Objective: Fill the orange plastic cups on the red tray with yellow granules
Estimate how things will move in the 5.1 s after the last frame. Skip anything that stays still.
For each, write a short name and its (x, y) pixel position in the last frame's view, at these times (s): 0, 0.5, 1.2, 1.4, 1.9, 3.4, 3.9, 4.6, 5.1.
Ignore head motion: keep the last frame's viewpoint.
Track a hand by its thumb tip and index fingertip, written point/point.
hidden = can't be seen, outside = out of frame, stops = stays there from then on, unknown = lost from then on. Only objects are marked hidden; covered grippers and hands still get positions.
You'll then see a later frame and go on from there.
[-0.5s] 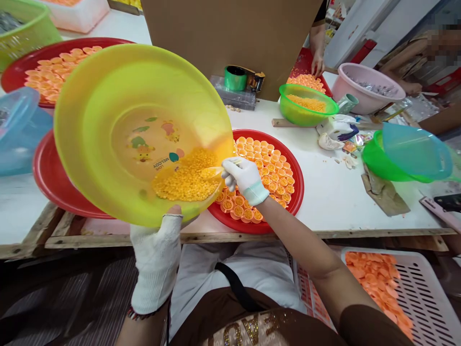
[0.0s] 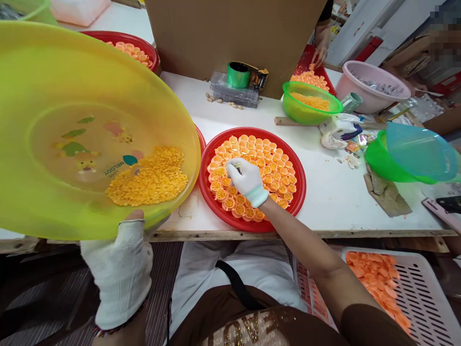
yellow-green plastic basin of yellow granules: (81, 135) (85, 131) (150, 132) (138, 133) (79, 127) (85, 118) (166, 120) (139, 109) (184, 114)
small pale plastic spoon: (223, 170) (228, 166) (206, 173) (210, 169) (222, 160) (224, 149) (212, 153) (228, 137) (222, 147)
left hand: (148, 208)/(114, 195) (151, 206)/(121, 193) (183, 206)/(167, 191) (178, 204)/(162, 191) (152, 202)/(124, 188) (162, 195)/(137, 181) (178, 180)/(162, 168) (169, 171)/(145, 157) (192, 170)/(176, 158)
right hand: (229, 165)/(226, 169) (236, 160)/(235, 164) (211, 165)/(210, 169) (219, 158)/(219, 162) (227, 155)/(225, 161) (231, 143)/(229, 148) (219, 144)/(220, 147) (233, 138)/(229, 144) (229, 140)/(228, 144)

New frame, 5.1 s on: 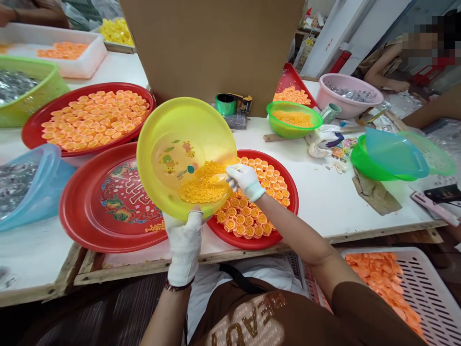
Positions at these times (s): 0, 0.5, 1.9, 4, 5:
yellow-green plastic basin of yellow granules: (187, 159) (149, 156) (125, 162) (175, 155) (168, 153)
small pale plastic spoon: (221, 177) (236, 172) (218, 172) (212, 174) (225, 164)
left hand: (199, 205)/(184, 195) (180, 203)/(160, 193) (166, 207)/(144, 198) (194, 199)/(178, 190) (191, 198)/(173, 189)
right hand: (226, 170)/(226, 173) (243, 168)/(243, 175) (223, 168)/(222, 174) (217, 168)/(216, 171) (229, 158)/(228, 162)

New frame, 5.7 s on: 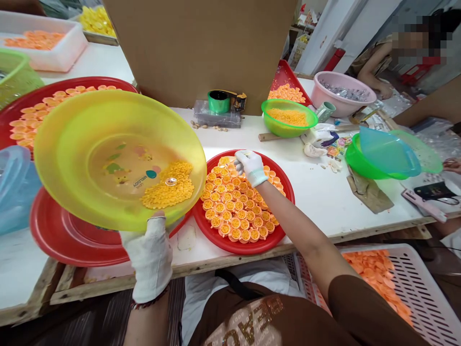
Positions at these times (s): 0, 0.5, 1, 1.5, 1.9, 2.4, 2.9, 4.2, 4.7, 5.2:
yellow-green plastic basin of yellow granules: (120, 160) (139, 160) (161, 159) (125, 157) (148, 155) (165, 156) (136, 157) (145, 157) (191, 151) (167, 151)
small pale plastic spoon: (230, 161) (227, 156) (207, 180) (237, 165) (233, 160) (217, 177) (241, 170) (248, 171) (222, 182) (251, 168)
left hand: (167, 207)/(148, 199) (174, 208)/(153, 197) (186, 207)/(167, 198) (170, 207)/(151, 195) (181, 205)/(160, 193) (189, 205)/(170, 194) (175, 207)/(163, 197) (184, 206)/(163, 195) (206, 202)/(187, 188) (196, 202)/(177, 190)
right hand: (234, 154)/(235, 157) (234, 151)/(231, 156) (215, 171)/(215, 174) (243, 158)/(242, 162) (241, 155)/(240, 158) (224, 168)/(225, 172) (244, 164)/(246, 166) (252, 163)/(255, 166) (227, 176)/(226, 179) (255, 160)/(256, 164)

